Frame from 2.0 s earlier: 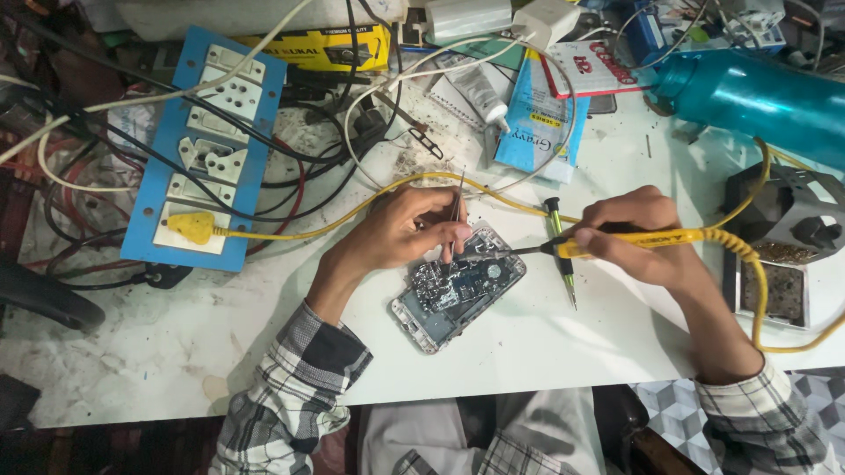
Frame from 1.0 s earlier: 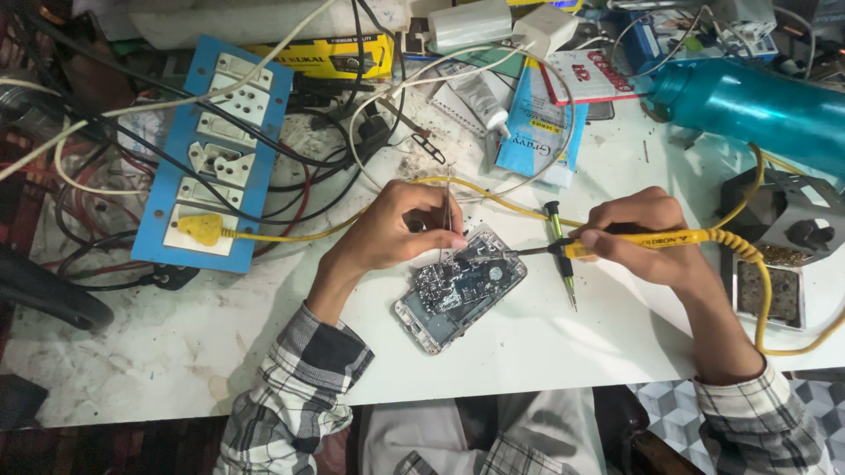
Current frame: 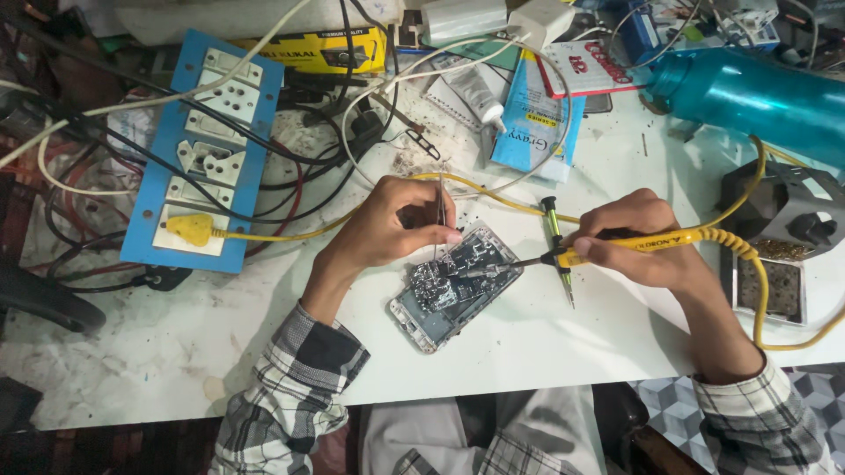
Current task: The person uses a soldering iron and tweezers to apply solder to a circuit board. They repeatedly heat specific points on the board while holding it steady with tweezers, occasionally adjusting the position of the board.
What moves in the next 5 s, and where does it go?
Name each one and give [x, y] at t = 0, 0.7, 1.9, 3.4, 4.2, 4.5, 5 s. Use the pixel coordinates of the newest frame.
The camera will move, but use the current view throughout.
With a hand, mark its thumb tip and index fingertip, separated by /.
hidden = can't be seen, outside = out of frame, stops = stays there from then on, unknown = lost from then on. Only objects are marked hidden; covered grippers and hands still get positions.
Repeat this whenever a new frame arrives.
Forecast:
right hand: [583, 246]/[593, 251] [584, 246]/[592, 253] [574, 259]/[579, 262] [580, 249]/[589, 258] stops

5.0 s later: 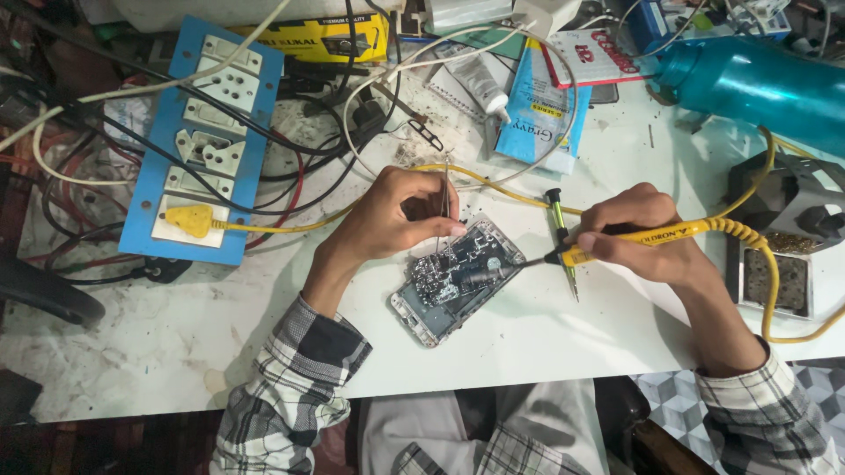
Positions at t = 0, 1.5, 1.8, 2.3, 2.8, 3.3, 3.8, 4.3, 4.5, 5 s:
right hand: [586, 239]/[596, 247] [586, 248]/[594, 240] [592, 251]/[586, 240] [584, 242]/[587, 247] [572, 251]/[579, 256] [584, 245]/[587, 252] [574, 251]/[579, 256] [569, 252]/[577, 260] [579, 245]/[584, 254] [571, 255]/[574, 262]

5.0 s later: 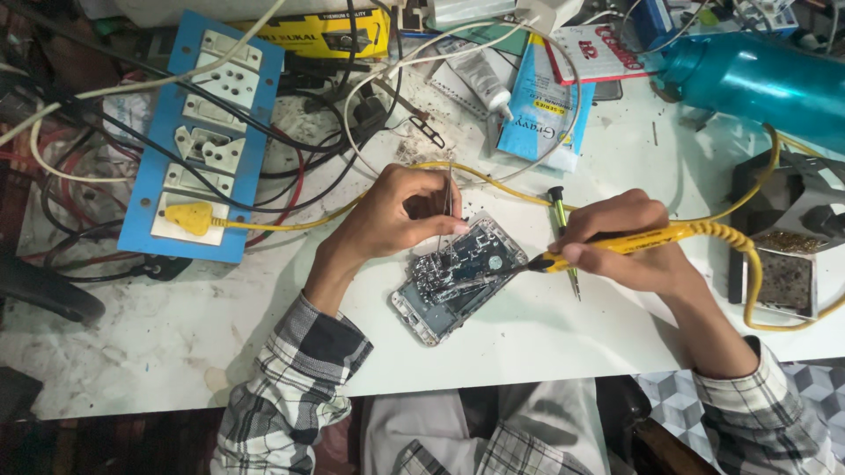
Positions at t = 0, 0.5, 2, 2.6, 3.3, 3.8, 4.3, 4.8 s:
yellow soldering iron: [599, 249] [596, 248] [653, 214] [650, 213] [657, 210] [639, 213] [611, 215] [616, 218]
metal tweezers: [449, 201] [447, 201] [429, 290] [376, 240] [426, 197] [421, 206] [427, 217] [405, 173]
opened phone body: [456, 286] [456, 286] [463, 277] [457, 268] stops
left hand: [464, 231]/[454, 219] [463, 230]/[453, 219] [452, 307]/[437, 296] [410, 256]/[402, 252] [448, 204]/[435, 201] [446, 218]/[431, 209] [450, 239]/[437, 227] [433, 190]/[425, 184]
right hand: [573, 251]/[576, 257] [572, 249]/[577, 257] [623, 208]/[635, 221] [644, 203]/[653, 219] [630, 205]/[643, 219] [618, 207]/[617, 216] [588, 210]/[588, 224] [594, 213]/[598, 226]

